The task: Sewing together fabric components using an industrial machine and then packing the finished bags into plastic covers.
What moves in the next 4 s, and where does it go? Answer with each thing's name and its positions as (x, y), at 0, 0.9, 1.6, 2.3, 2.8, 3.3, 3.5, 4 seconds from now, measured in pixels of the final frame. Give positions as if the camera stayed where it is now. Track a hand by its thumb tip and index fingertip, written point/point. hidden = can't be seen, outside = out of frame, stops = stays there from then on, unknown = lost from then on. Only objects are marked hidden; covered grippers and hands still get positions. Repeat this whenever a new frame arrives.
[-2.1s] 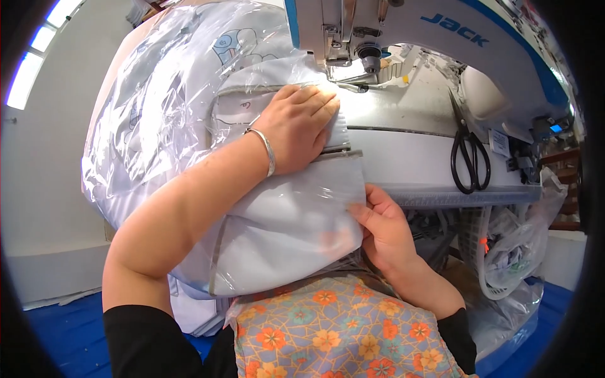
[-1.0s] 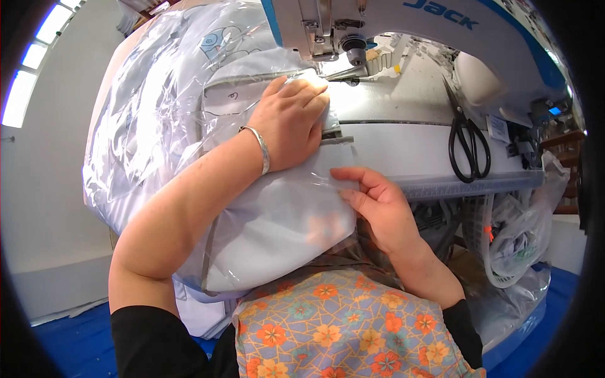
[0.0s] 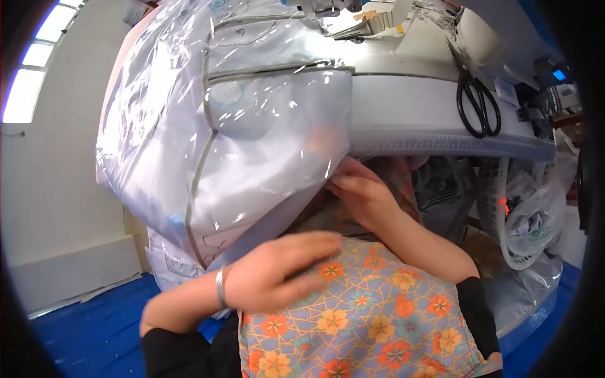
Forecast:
pale printed fabric bag with clear plastic layer: (246, 146) (210, 173) (238, 182) (248, 176) (262, 184) (263, 157) (265, 156) (223, 122)
black-handled scissors: (472, 91) (472, 91) (472, 91) (472, 91) (472, 91) (472, 91) (472, 91) (447, 108)
left hand: (315, 276)/(335, 237) outside (340, 248)/(328, 243) (316, 113)/(303, 117) (318, 97)/(327, 63) (318, 81)/(324, 58) (318, 75)/(327, 58) (311, 59)/(312, 56)
right hand: (336, 172)/(320, 151) (219, 170)/(210, 132) (359, 166)/(341, 148) (360, 212)/(334, 191) (357, 215)/(339, 198) (361, 176)/(349, 169) (378, 171)/(369, 164) (442, 107)/(436, 84)

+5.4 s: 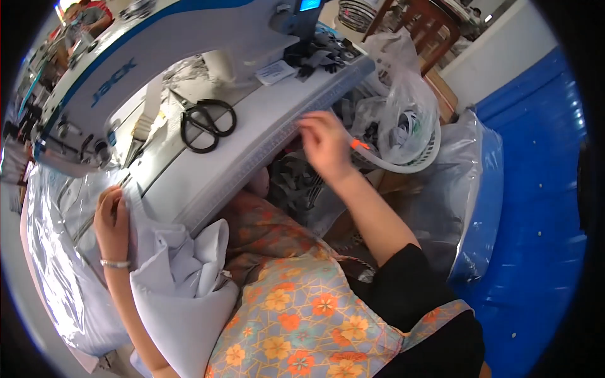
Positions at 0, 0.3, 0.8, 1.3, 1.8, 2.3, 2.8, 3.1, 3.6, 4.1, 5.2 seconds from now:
pale printed fabric bag with clear plastic layer: (142, 260) (139, 255) (146, 262) (165, 269) (165, 269) (165, 269) (131, 291) (116, 292) (137, 281) (144, 262) (145, 259)
light grey fabric strap: hidden hidden (414, 120) (350, 88) (188, 120) (86, 221) (111, 280) (122, 299) (122, 232) (133, 171) (138, 171)
left hand: (120, 201)/(120, 194) (112, 199)/(114, 185) (126, 206)/(129, 196) (147, 175)/(152, 138) (134, 209)/(139, 195) (44, 193)/(94, 182) (57, 299)/(56, 288) (153, 232)/(153, 227) (126, 198)/(125, 196) (128, 177)/(129, 176) (135, 181)/(134, 178)
right hand: (306, 130)/(303, 122) (374, 114)/(373, 113) (417, 118)/(423, 115) (361, 93)/(350, 96) (221, 105)/(226, 104) (75, 190)/(89, 182) (153, 224)/(138, 219) (105, 169)/(106, 176) (123, 207)/(115, 192) (179, 212)/(160, 205) (135, 161)/(122, 156)

